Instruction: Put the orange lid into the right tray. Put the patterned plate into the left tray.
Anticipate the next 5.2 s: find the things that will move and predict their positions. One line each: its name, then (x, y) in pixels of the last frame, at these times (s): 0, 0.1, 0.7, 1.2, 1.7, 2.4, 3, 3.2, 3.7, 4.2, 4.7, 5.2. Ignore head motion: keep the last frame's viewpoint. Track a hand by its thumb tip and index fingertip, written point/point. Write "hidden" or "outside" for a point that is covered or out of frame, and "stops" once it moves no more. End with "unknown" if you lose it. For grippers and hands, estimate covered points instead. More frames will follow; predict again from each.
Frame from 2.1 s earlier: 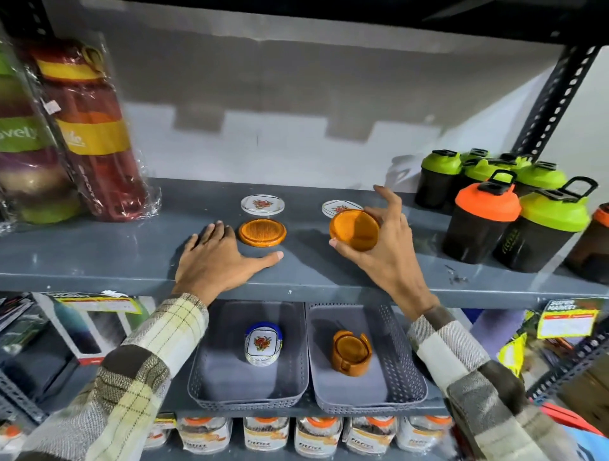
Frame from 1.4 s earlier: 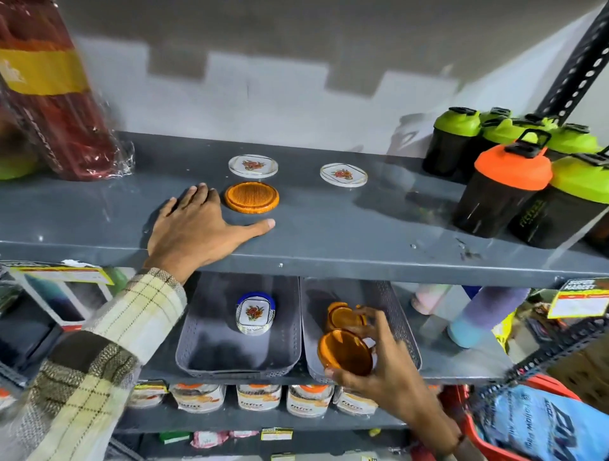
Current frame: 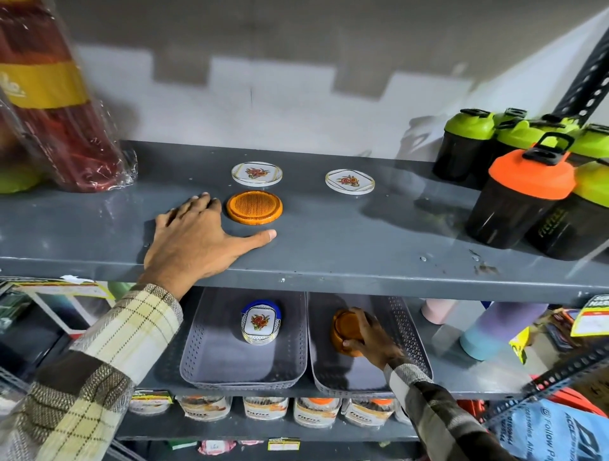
white floral patterned plate: (349, 182) (349, 182) (349, 182) (349, 182) (349, 182) (313, 109) (247, 332) (253, 374) (255, 333) (258, 325) (258, 319) (251, 323)
right hand: (345, 344)/(350, 309) (343, 344)/(350, 310) (334, 330)/(337, 312) (319, 165)/(347, 126) (329, 183)/(367, 156) (270, 179)/(378, 60) (225, 427)/(282, 286) (228, 410)/(269, 339) (239, 346)/(258, 326) (248, 340)/(262, 312) (248, 335)/(264, 299) (261, 324)/(277, 306)

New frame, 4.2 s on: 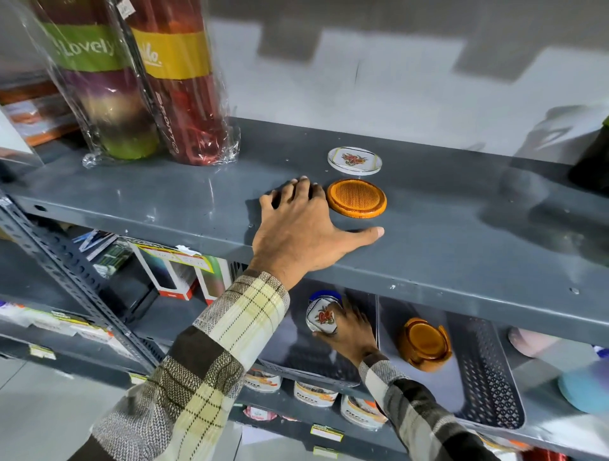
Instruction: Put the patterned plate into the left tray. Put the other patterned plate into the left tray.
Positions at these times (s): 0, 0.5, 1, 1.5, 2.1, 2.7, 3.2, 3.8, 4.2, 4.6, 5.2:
white floral patterned plate: (354, 161) (354, 161) (354, 161) (354, 161) (354, 161) (403, 82) hidden outside (340, 385) (320, 324) (322, 317)
left hand: (379, 231)/(316, 189) (382, 231)/(317, 196) (383, 233)/(317, 190) (385, 229)/(323, 185) (382, 228)/(318, 182) (384, 230)/(321, 188) (383, 228)/(316, 176) (375, 232)/(321, 190) stops
right hand: (315, 330)/(329, 304) (316, 325)/(334, 292) (387, 341)/(408, 324) (373, 133)/(418, 84) (327, 166)/(374, 130) (358, 133)/(458, 20) unknown

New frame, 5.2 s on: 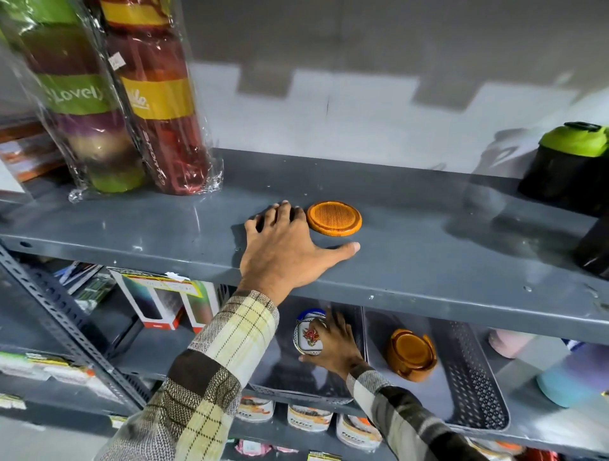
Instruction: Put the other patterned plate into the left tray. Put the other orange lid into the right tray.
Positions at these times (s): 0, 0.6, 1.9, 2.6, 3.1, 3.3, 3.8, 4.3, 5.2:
orange round lid: (334, 218) (334, 218) (334, 218) (334, 218) (405, 164) (513, 137) (521, 196) (422, 379) (410, 350)
right hand: (299, 357)/(313, 324) (301, 352)/(321, 309) (348, 324)/(385, 276) (313, 226)/(350, 182) (350, 211)/(461, 106) (398, 222)/outside (413, 269)/outside (402, 404)/(425, 354) (396, 359)/(412, 343)

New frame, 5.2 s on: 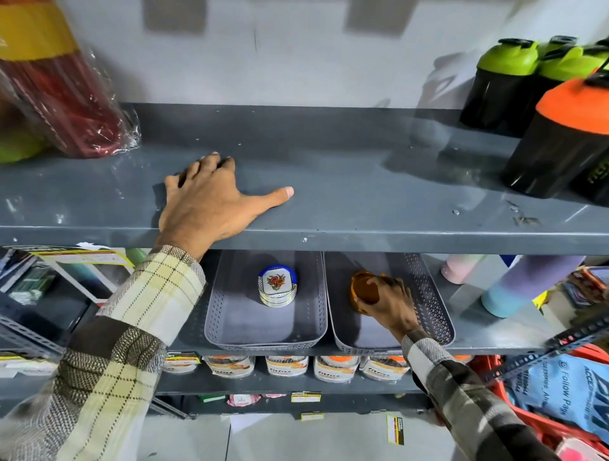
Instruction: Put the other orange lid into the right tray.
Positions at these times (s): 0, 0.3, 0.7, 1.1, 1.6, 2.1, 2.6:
right hand: (356, 300)/(370, 283) (360, 297)/(371, 282) (362, 302)/(369, 280) (360, 315)/(382, 271) (363, 313)/(373, 262) (365, 314)/(365, 256) (281, 312)/(256, 257)

